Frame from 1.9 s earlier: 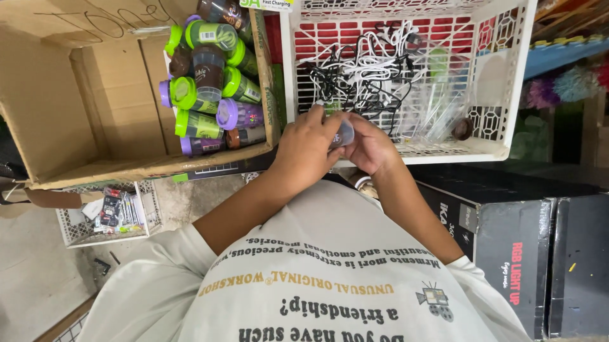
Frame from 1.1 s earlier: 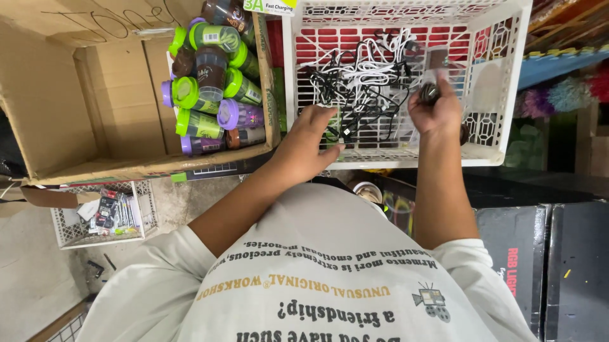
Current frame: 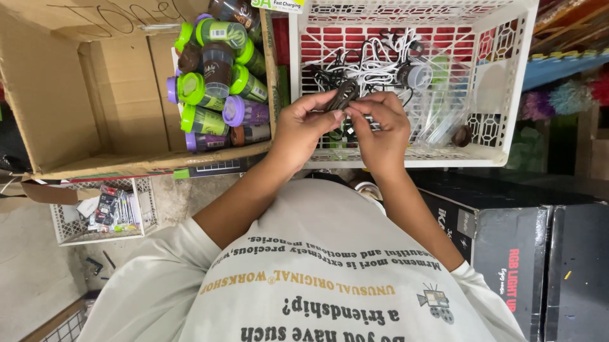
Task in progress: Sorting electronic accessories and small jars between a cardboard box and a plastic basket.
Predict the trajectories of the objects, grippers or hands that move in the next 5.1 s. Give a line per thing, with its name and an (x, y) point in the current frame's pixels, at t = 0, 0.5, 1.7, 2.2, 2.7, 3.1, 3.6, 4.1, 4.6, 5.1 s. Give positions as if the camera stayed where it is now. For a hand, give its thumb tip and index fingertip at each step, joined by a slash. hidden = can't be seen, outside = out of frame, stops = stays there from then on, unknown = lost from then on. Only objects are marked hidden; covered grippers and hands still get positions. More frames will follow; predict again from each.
dark brown coiled cable: (343, 96) (354, 103) (313, 75) (312, 60) hidden hidden hidden hidden hidden hidden
clear jar with brown label: (217, 71) (217, 71) (217, 71) (217, 71) (217, 71) (217, 71) (212, 63) (209, 80) (216, 126) (235, 113)
brown jar lid: (218, 52) (218, 52) (218, 52) (218, 52) (218, 52) (218, 52) (206, 44) (196, 60) (218, 83) (242, 107)
left hand: (336, 114)/(337, 94) (342, 119)/(337, 112) (326, 88)/(307, 92) (306, 64)/(320, 37) (191, 64)/(185, 48) (154, 85)/(128, 59) (201, 89)/(200, 67) (224, 75)/(216, 48) (250, 151)/(254, 127) (257, 133)/(262, 116)
right hand: (350, 113)/(352, 105) (377, 95)/(380, 95) unknown

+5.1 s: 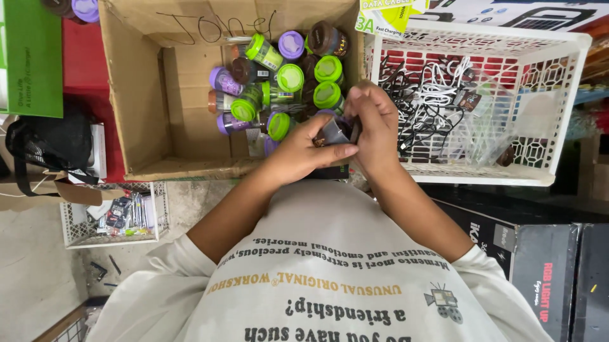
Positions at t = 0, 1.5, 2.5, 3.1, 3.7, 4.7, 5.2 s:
clear jar with brown label: (334, 132) (411, 139) hidden hidden hidden (417, 144) (417, 144)
brown jar lid: (355, 128) (489, 120) stops
dark brown coiled cable: hidden (419, 131) (407, 130) (416, 135) (414, 122) (442, 100) (434, 78)
left hand: (352, 152)/(349, 134) (411, 156)/(409, 119) (412, 148)/(404, 138) (407, 145)/(413, 133) (407, 133)/(410, 132) (458, 129)/(425, 118) (454, 84)/(426, 90)
right hand: (351, 95)/(350, 113) (427, 127)/(423, 119) (421, 126)/(424, 116) (435, 143)/(436, 141) (446, 115)/(448, 115) unknown

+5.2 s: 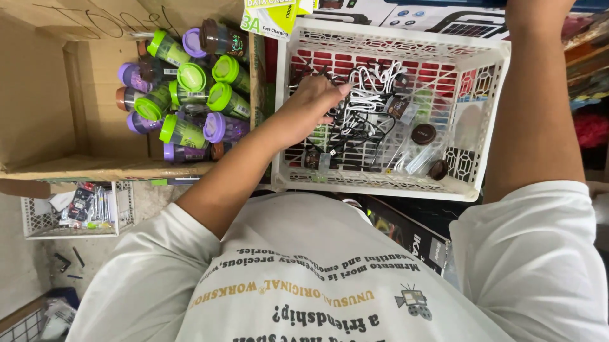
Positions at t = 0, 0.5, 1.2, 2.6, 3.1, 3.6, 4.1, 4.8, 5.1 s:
clear jar with brown label: (317, 160) (317, 160) (336, 145) (442, 77) stops
clear jar with green label: (188, 133) (188, 133) (188, 133) (194, 163) (232, 178) (283, 180) (317, 155) stops
green jar lid: (168, 128) (168, 128) hidden (180, 168) (223, 195) (286, 192) (364, 151) (433, 120) (433, 120)
left hand: (350, 102)/(332, 105) (292, 64)/(293, 57) (189, 90)/(186, 59) (181, 188)/(209, 120) (230, 207)/(250, 186) (287, 202)/(292, 193) (328, 176)/(330, 133) (324, 177)/(322, 121) (325, 177)/(321, 119)

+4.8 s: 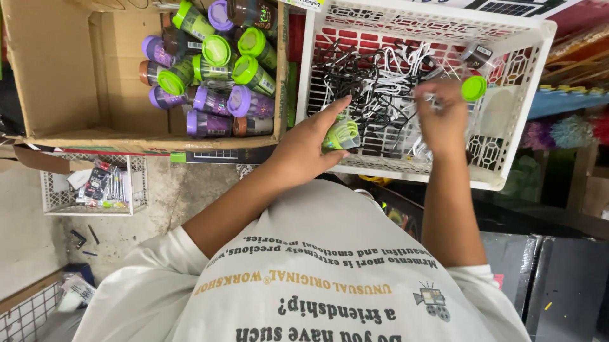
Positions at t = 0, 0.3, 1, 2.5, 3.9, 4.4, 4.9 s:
clear jar with green label: (342, 135) (341, 134) (358, 110) (463, 80) stops
green coiled cable: (345, 131) (343, 130) (389, 145) (343, 94) (349, 88) (346, 135) (354, 120)
left hand: (347, 156)/(349, 96) (348, 157)/(348, 95) (343, 150)/(335, 96) (345, 114)/(341, 89) (345, 100)/(346, 84) (347, 145)/(347, 128) (349, 134)/(350, 122)
right hand: (419, 99)/(422, 93) (358, 134)/(356, 125) (374, 123)/(371, 120) (346, 106)/(352, 97) (441, 67)/(445, 67) unknown

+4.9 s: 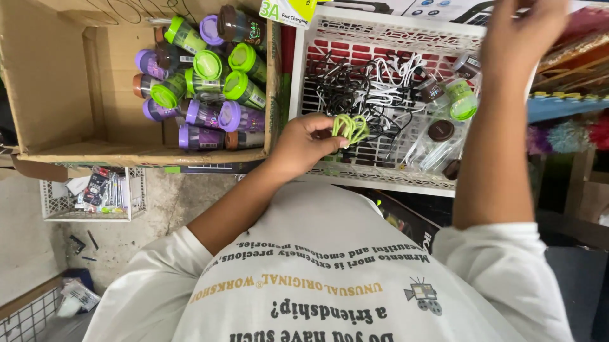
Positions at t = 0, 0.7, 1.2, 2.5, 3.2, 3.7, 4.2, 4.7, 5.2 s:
green coiled cable: (350, 128) (318, 84) (327, 118) (344, 51) stops
clear jar with green label: (174, 86) (174, 86) (174, 86) (174, 86) (151, 88) (131, 90) (189, 156) (298, 153) (328, 137)
green jar lid: (164, 96) (164, 96) (164, 96) (164, 96) (149, 87) (136, 80) (203, 163) (317, 155) (366, 158)
green coiled cable: hidden hidden hidden hidden hidden hidden hidden (306, 152) (334, 135)
left hand: (346, 143)/(347, 131) (298, 94)/(301, 66) (300, 100)/(310, 64) (130, 73)/(123, 50) (154, 107)/(148, 72) (141, 115)/(118, 58) (201, 186)/(219, 153) (308, 178)/(310, 156) (332, 157)/(336, 118)
right hand: outside (423, 98)/(430, 90) (381, 90)/(377, 95) (372, 52)/(373, 43) (173, 101)/(151, 86) (148, 74)/(144, 67) (163, 133)/(191, 144) (313, 116)/(314, 139) (448, 130)/(456, 135)

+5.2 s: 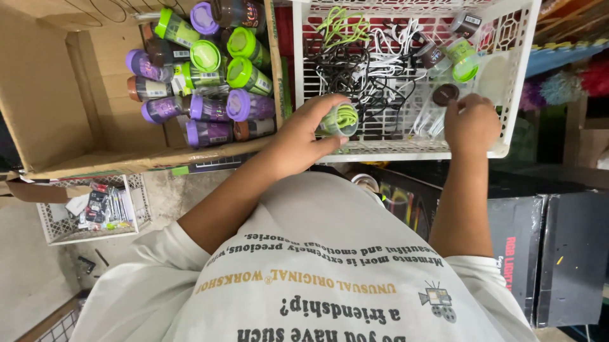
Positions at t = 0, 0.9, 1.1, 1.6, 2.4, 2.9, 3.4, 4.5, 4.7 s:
clear jar with green label: (338, 121) (345, 120) (351, 118) (385, 128) (388, 118) stops
green jar lid: (384, 137) (467, 133) (467, 133) (467, 133) (467, 133) (467, 133) (467, 133) (467, 133) hidden
green coiled cable: (344, 118) (399, 126) (379, 122) (397, 123) (342, 102) (343, 102) (359, 136) (325, 95) (339, 87)
left hand: (344, 141)/(345, 100) (352, 138)/(344, 98) (359, 143)/(352, 95) (354, 149)/(354, 112) (346, 119)/(345, 103) (340, 116)/(341, 94) (341, 141)/(355, 135) (329, 110)/(324, 93) (338, 106)/(334, 87)
right hand: (453, 102)/(462, 106) (405, 107)/(399, 99) (362, 132)/(359, 125) (389, 129)/(396, 118) (354, 106)/(364, 93) (355, 116)/(357, 113) (398, 124)/(402, 124) outside (397, 42)/(393, 34)

